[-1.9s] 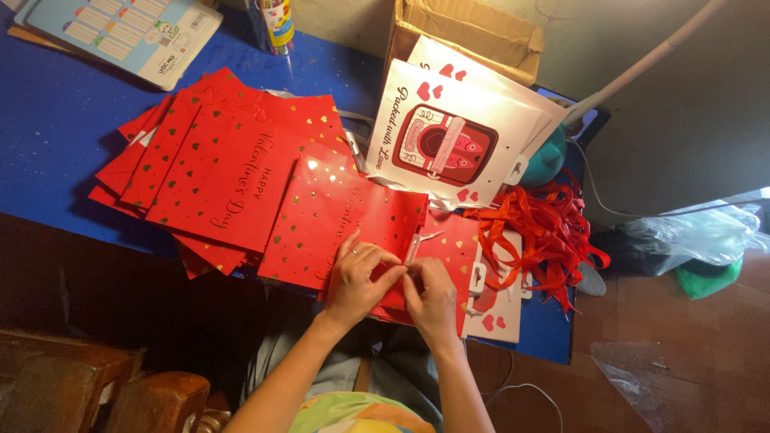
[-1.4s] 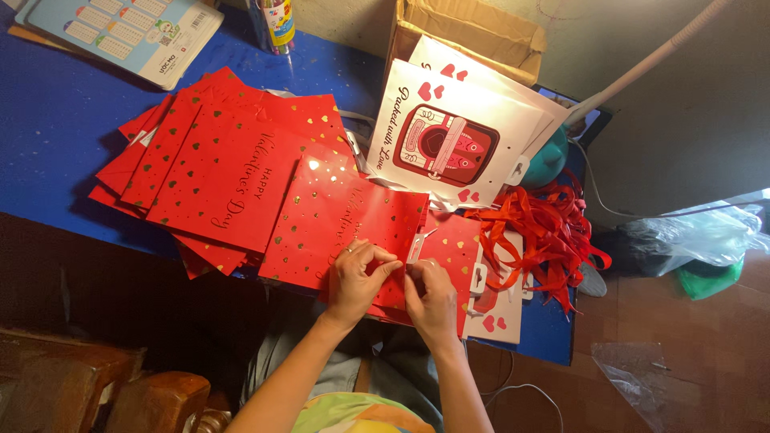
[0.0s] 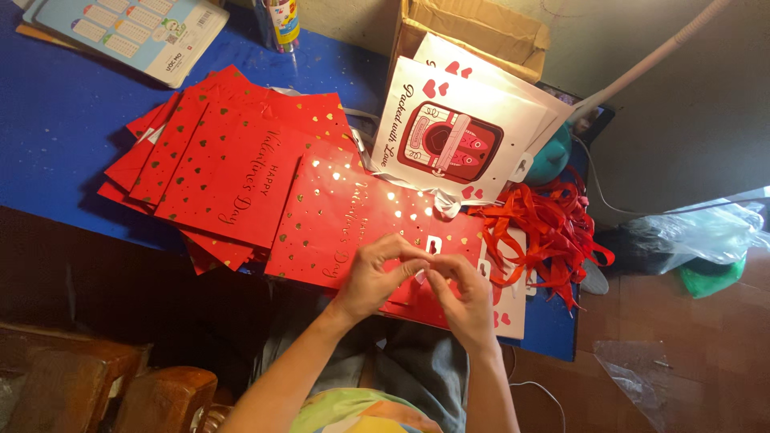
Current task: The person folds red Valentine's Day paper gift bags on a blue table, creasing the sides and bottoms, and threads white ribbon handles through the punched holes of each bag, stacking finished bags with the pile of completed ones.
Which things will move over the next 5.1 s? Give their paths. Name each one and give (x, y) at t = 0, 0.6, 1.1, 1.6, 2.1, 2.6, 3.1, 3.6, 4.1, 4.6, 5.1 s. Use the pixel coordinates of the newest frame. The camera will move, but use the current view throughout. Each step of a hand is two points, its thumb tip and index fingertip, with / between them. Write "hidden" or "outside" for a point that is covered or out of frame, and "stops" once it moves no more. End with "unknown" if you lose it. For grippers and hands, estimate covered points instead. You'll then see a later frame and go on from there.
red Valentine's gift bag: (354, 229) (354, 229) (340, 244) (256, 189) (243, 174) stops
red Valentine's gift bag: hidden (436, 264) (436, 264) (436, 264) (403, 254) (398, 260) (389, 264) (389, 265) (393, 266) (393, 265) (358, 180)
white ribbon handle: (422, 269) (416, 163) (418, 163) (418, 163) hidden hidden hidden hidden hidden hidden hidden
left hand: (423, 261)/(429, 254) (388, 197)/(359, 151) (413, 297)/(403, 249) (383, 275)/(372, 240) (378, 256)/(377, 226) (386, 249)/(385, 223) (418, 299)/(421, 269) (451, 342)/(442, 266) (389, 300)/(395, 251) (401, 287)/(405, 254) (383, 303)/(389, 304)
right hand: (431, 274)/(430, 263) (474, 211)/(478, 195) (417, 250)/(419, 239) (373, 197)/(373, 168) (386, 272)/(392, 241) (444, 232)/(454, 208) (455, 246)/(453, 228) (469, 286)/(468, 258) (467, 278)/(467, 248) (453, 284)/(457, 275) (436, 224)/(437, 225)

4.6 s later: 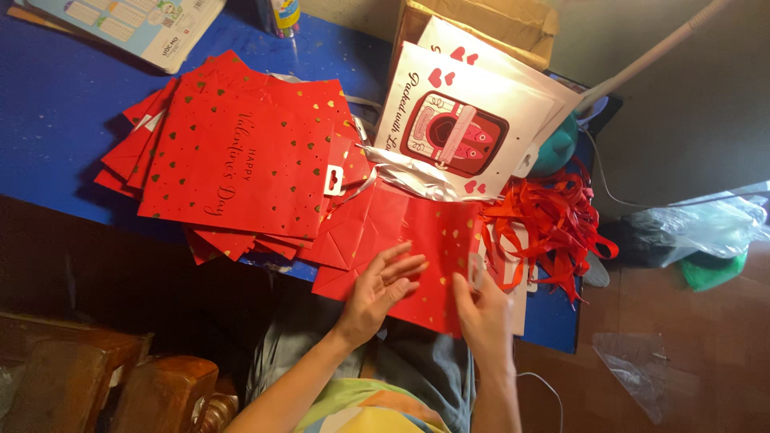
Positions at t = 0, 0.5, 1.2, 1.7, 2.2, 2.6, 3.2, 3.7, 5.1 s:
red Valentine's gift bag: (398, 259) (364, 172) (253, 162) stops
red Valentine's gift bag: hidden (390, 279) (398, 257) (396, 255) (394, 257) stops
white ribbon handle: hidden hidden (462, 270) (436, 253) (428, 270) (422, 284) (428, 261) (425, 240) (426, 257)
left hand: (406, 281)/(410, 247) (388, 297)/(395, 299) (431, 272)/(441, 265) (437, 261)/(432, 245) (432, 262)/(436, 246) (427, 262)/(428, 256) (441, 267)/(441, 248) (446, 254)/(443, 236) (435, 255)/(436, 248)
right hand: (458, 278)/(462, 269) (442, 218)/(443, 218) (476, 269)/(481, 252) (447, 269)/(439, 255) (439, 266)/(440, 262) (450, 268)/(447, 271) (454, 268)/(451, 268) (462, 267)/(454, 262) (461, 267)/(457, 262)

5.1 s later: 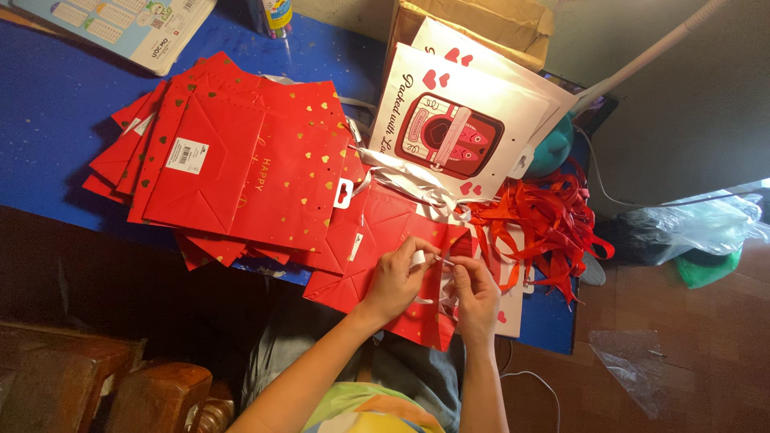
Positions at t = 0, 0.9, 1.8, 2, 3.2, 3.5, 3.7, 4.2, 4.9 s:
white ribbon handle: (421, 260) (423, 267) (383, 237) (383, 237) (382, 238) (383, 239) (387, 243) (391, 239) (431, 287)
left hand: (430, 258)/(431, 250) (445, 268)/(442, 259) (444, 296)/(433, 289) (441, 297)/(430, 291) (435, 289)/(424, 285) (432, 284)/(417, 287) stops
right hand: (457, 269)/(453, 264) (461, 264)/(457, 263) (459, 274)/(456, 266) (457, 303)/(455, 286) (450, 290)/(451, 282) (443, 292)/(445, 286) (448, 290)/(448, 281) (447, 296)/(451, 280) (455, 285)/(454, 281)

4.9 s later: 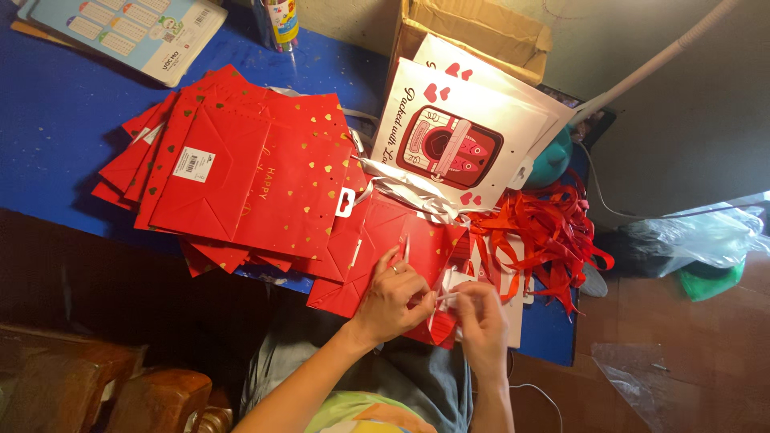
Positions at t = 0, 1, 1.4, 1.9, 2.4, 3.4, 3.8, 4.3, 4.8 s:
white ribbon handle: (432, 297) (439, 297) (445, 300) (445, 301) hidden hidden (470, 298) (468, 235) (430, 183)
left hand: (432, 294)/(420, 298) (432, 293)/(419, 297) (435, 296)/(425, 296) (435, 305)/(432, 299) (438, 306)/(426, 300) (444, 298)/(432, 284) (463, 322)/(460, 280) (413, 205)/(418, 210) (427, 331)/(444, 263)
right hand: (455, 295)/(455, 292) (453, 299)/(457, 289) (461, 297)/(460, 291) (446, 312)/(448, 286) (444, 316)/(444, 291) (460, 305)/(459, 294) (479, 293)/(477, 284) (544, 233)/(544, 219) (500, 261)/(496, 245)

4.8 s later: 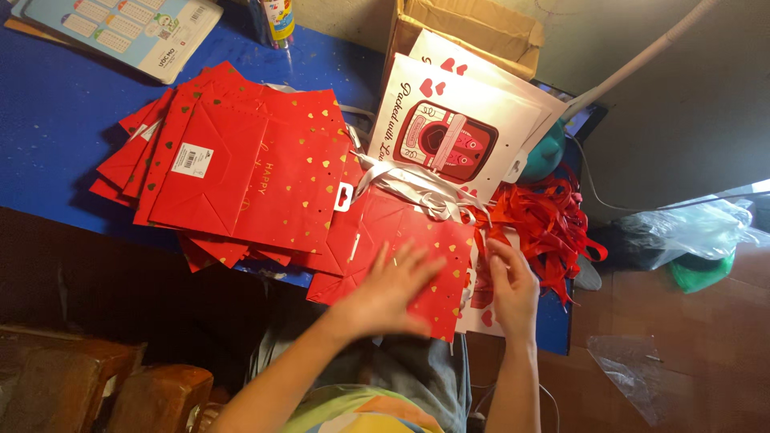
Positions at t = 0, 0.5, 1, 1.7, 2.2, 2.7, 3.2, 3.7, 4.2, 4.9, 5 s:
red Valentine's gift bag: (391, 263) (392, 266) (437, 264) (385, 263) (362, 260) (358, 261) (352, 259) (361, 264) stops
white ribbon handle: hidden hidden hidden (441, 273) (416, 276) (411, 280) (405, 273) (414, 275) (406, 277) stops
left hand: (424, 326)/(439, 258) (424, 306)/(439, 295) (482, 310)/(500, 287) (440, 267)/(435, 245) (416, 261)/(418, 248) (419, 278)/(427, 253) (417, 272)/(419, 251) (419, 283)/(421, 261) (414, 286)/(405, 276) (421, 283)/(419, 259) (420, 298)/(422, 267)
right hand: (495, 256)/(490, 241) (490, 283)/(477, 249) (525, 288)/(517, 280) (456, 280)/(455, 263) (458, 279)/(459, 255) (421, 278)/(419, 258) (425, 281)/(426, 248) (433, 265)/(433, 259) (435, 265)/(436, 261) (438, 267)/(439, 260) (441, 264)/(442, 257)

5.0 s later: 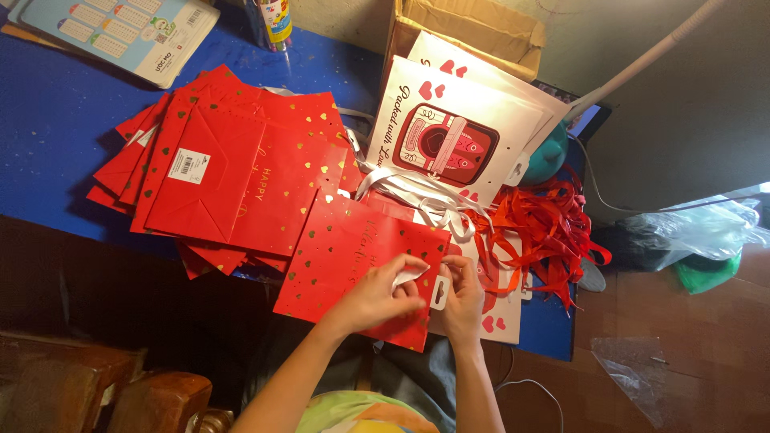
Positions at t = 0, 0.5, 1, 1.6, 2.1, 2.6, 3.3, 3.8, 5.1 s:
white ribbon handle: (405, 278) (415, 271) (413, 271) (409, 262) (414, 275) (407, 268) (410, 273) (407, 272) (368, 215)
left hand: (420, 302)/(423, 270) (419, 303)/(411, 295) (417, 294)/(411, 278) (417, 296)/(413, 284) (416, 297)/(411, 278) (415, 284)/(405, 275) (412, 292)/(407, 286) (409, 292)/(395, 286) (425, 263)/(429, 242)
right hand: (442, 267)/(442, 260) (451, 276)/(445, 264) (429, 297)/(427, 283) (430, 290)/(430, 287) (429, 292)/(430, 284) (428, 296)/(424, 287) (430, 293)/(427, 293) (426, 293)/(427, 290) (443, 296)/(436, 274)

